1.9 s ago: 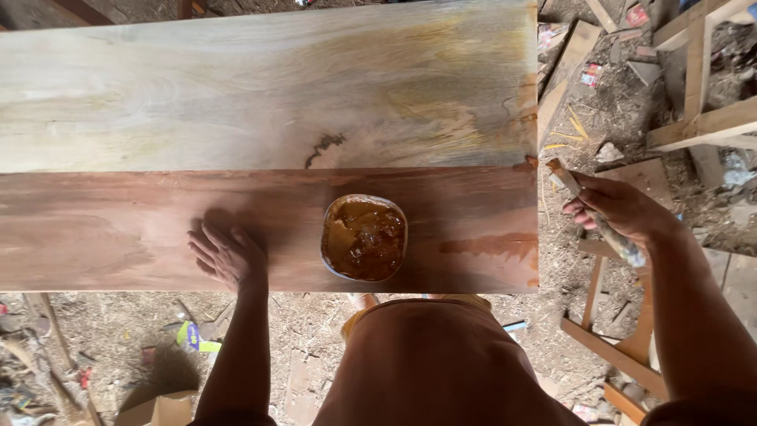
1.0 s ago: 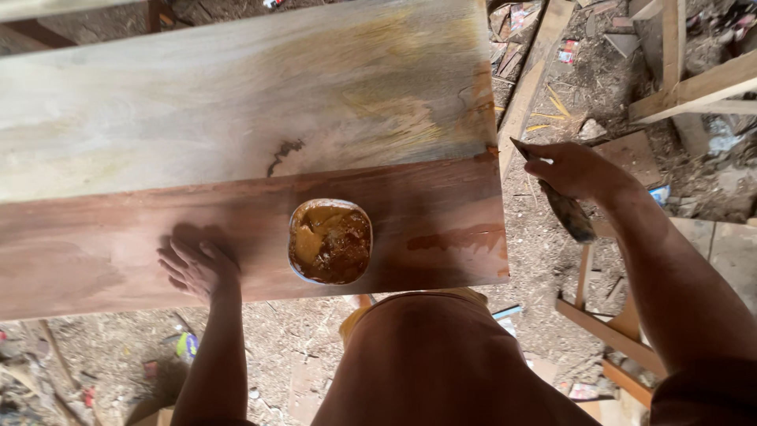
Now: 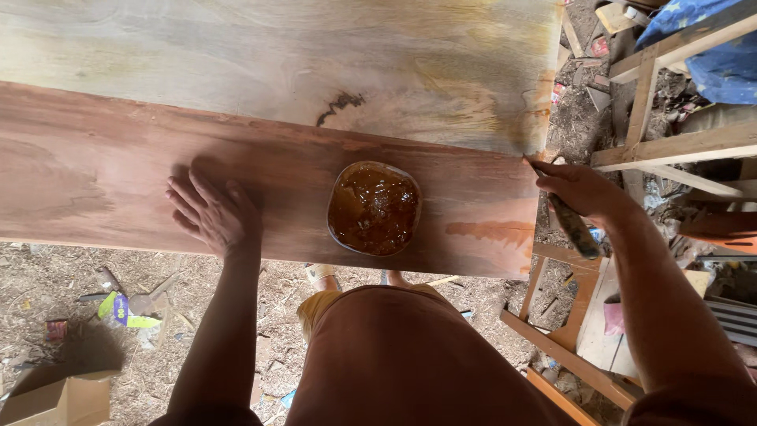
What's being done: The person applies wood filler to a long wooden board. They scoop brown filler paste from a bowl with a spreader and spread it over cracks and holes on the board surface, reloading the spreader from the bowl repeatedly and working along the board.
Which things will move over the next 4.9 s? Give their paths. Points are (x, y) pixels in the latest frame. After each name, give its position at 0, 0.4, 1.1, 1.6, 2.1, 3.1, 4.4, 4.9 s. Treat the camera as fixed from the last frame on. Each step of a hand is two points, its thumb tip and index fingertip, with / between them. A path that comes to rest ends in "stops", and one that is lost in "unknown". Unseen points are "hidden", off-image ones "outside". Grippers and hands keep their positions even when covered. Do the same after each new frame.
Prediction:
putty knife spreader: (561, 207) (536, 213) (516, 209) (506, 213) (488, 213) (465, 204) (506, 147) (585, 161)
left hand: (230, 181)/(185, 169) (228, 185)/(185, 174) (230, 186)/(185, 173) (231, 183)/(186, 172) (232, 183)/(184, 170) (233, 180)/(186, 168) (208, 182)/(157, 180) (200, 174)/(148, 173)
right hand: (538, 183)/(530, 166) (512, 198)/(518, 166) (501, 189)/(511, 158) (485, 192)/(494, 157) (472, 193)/(476, 157) (453, 187)/(462, 149) (492, 158)/(470, 156) (561, 176)/(543, 169)

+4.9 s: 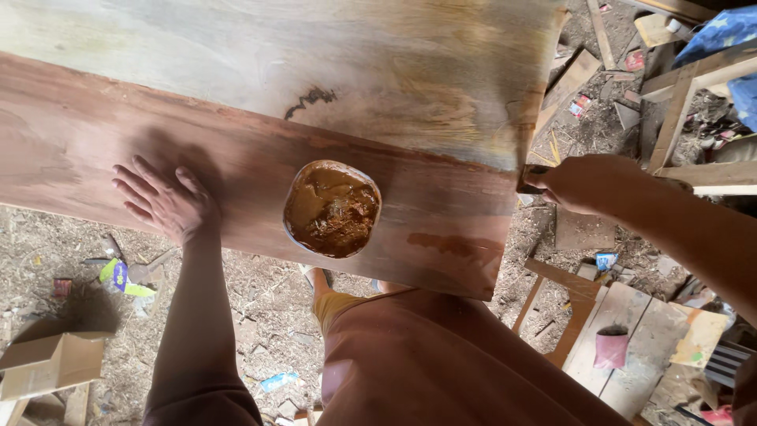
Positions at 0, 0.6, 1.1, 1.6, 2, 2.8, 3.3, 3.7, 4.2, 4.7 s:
bowl of brown wood filler: (332, 209) (332, 209) (332, 209) (332, 209) (332, 209) (332, 209) (332, 209) (358, 204) (361, 198) (316, 76)
putty knife spreader: (580, 183) (562, 263) (518, 240) (509, 228) (533, 219) (505, 234) (489, 242) (484, 289) (413, 354) (427, 310)
left hand: (176, 160)/(128, 154) (177, 155)/(134, 143) (199, 170)/(195, 152) (233, 193)/(216, 164) (244, 199)/(229, 171) (267, 191)/(253, 166) (291, 192)/(294, 182) (330, 189)/(329, 178) (341, 196)/(353, 187) (284, 83)/(296, 76)
right hand: (551, 198)/(536, 188) (559, 231)/(541, 248) (513, 193)/(499, 215) (477, 193)/(489, 194) (500, 184)/(508, 206) (482, 215)/(459, 222) (496, 218)/(469, 224) (508, 257)/(481, 258) (444, 335)/(424, 315) (454, 285)/(434, 272)

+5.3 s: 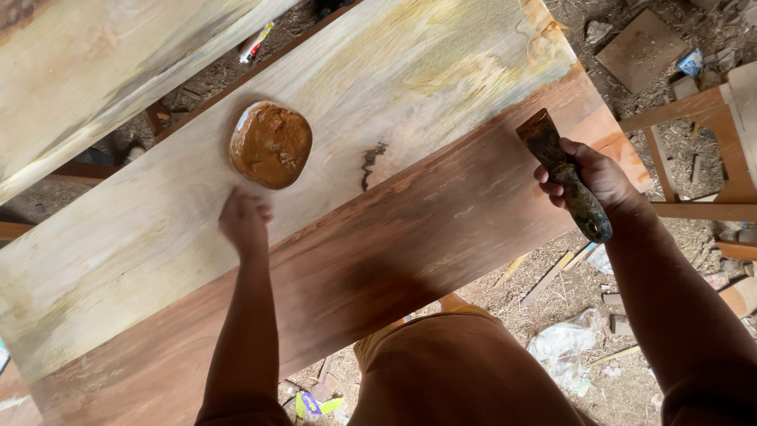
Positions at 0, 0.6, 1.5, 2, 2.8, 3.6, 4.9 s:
putty knife spreader: (564, 175) (595, 161) (596, 130) (571, 179) (543, 153) (555, 145) (517, 202)
left hand: (242, 191)/(251, 189) (222, 206)/(194, 202) (229, 212)/(199, 209) (231, 211)/(200, 208) (235, 208)/(203, 206) (239, 210)/(206, 207) (231, 210)/(198, 207)
right hand: (562, 137)/(543, 152) (562, 128)/(561, 109) (543, 110)/(546, 92) (531, 159)/(529, 128) (500, 129)/(507, 117) (512, 129)/(519, 118) (487, 184)/(486, 153)

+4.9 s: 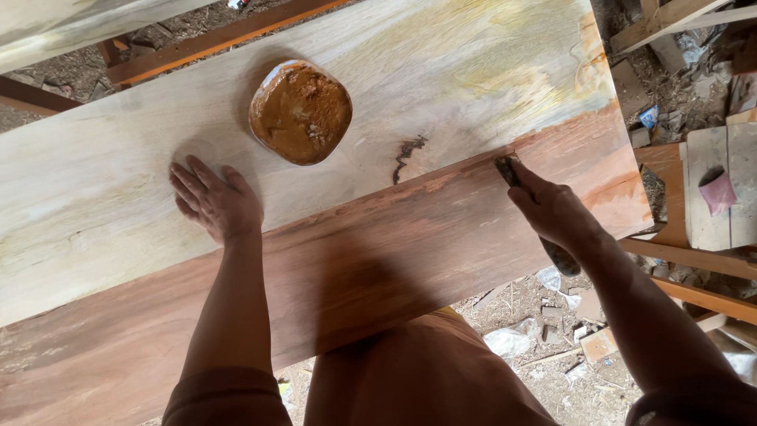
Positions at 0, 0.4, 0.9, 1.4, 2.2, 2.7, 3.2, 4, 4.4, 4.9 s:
putty knife spreader: (537, 214) (534, 210) (531, 201) (543, 198) (519, 205) (503, 208) (496, 207) (481, 224) (478, 224) (468, 226)
right hand: (514, 191)/(514, 160) (511, 187)/(519, 157) (508, 182)/(512, 152) (514, 177)/(518, 159) (495, 181)/(500, 151) (479, 190)/(482, 157) (472, 189)/(476, 155) (455, 203)/(459, 171) (455, 204)/(460, 171) (443, 207)/(445, 174)

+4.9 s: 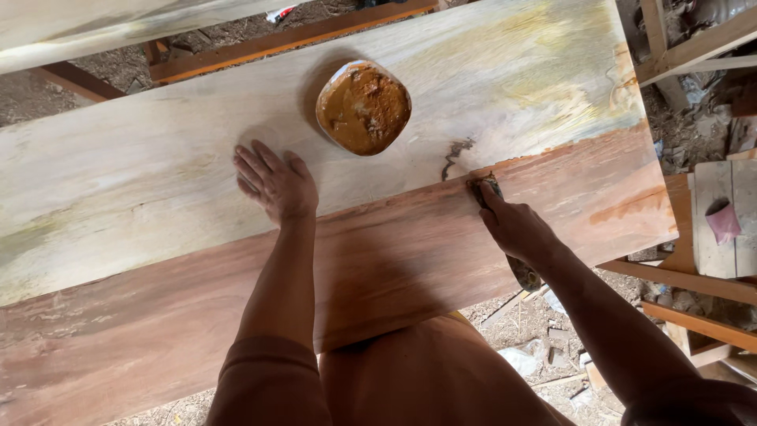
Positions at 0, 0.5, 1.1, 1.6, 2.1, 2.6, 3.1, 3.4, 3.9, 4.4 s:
putty knife spreader: (505, 232) (490, 229) (470, 235) (498, 236) (547, 185) (449, 208) (467, 295) (492, 322) (552, 223) (555, 183)
left hand: (289, 153)/(250, 140) (291, 151)/(251, 140) (292, 155)/(253, 143) (293, 154)/(253, 141) (301, 154)/(258, 142) (306, 146)/(262, 132) (276, 134)/(236, 118) (304, 223)/(273, 198) (387, 313)/(388, 271) (406, 322)/(411, 282)
right hand: (482, 212)/(484, 181) (471, 207)/(477, 176) (451, 219)/(457, 186) (476, 210)/(474, 190) (518, 157)/(525, 171) (421, 185)/(430, 197) (440, 259)/(432, 282) (498, 288)/(467, 295) (568, 191)/(537, 191) (536, 178)/(542, 150)

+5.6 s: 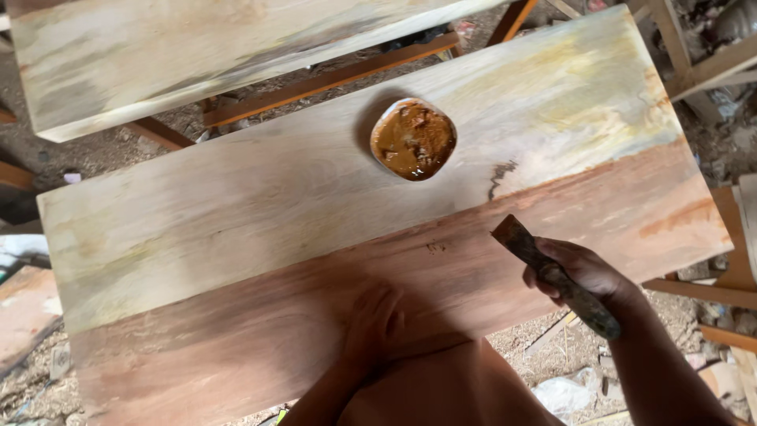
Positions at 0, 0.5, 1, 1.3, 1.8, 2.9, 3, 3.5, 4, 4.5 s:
bowl of brown wood filler: (414, 140) (414, 140) (411, 144) (404, 171) (383, 189) stops
putty knife spreader: (554, 276) (502, 199) (485, 206) (483, 233) (485, 246) (469, 239) (457, 231) (452, 224) (452, 222) (494, 228)
left hand: (400, 313)/(399, 290) (391, 169)/(365, 150) (394, 174)/(372, 144) (377, 195)/(360, 164) (353, 207)/(337, 178) (365, 200)/(352, 169) stops
right hand: (538, 236)/(521, 255) (484, 173)/(478, 158) (468, 187)/(463, 166) (470, 208)/(461, 191) (488, 212)/(466, 217) (450, 224)/(448, 189) (441, 226)/(438, 189) (443, 230)/(436, 198) (442, 228)/(439, 196) (480, 209)/(485, 184)

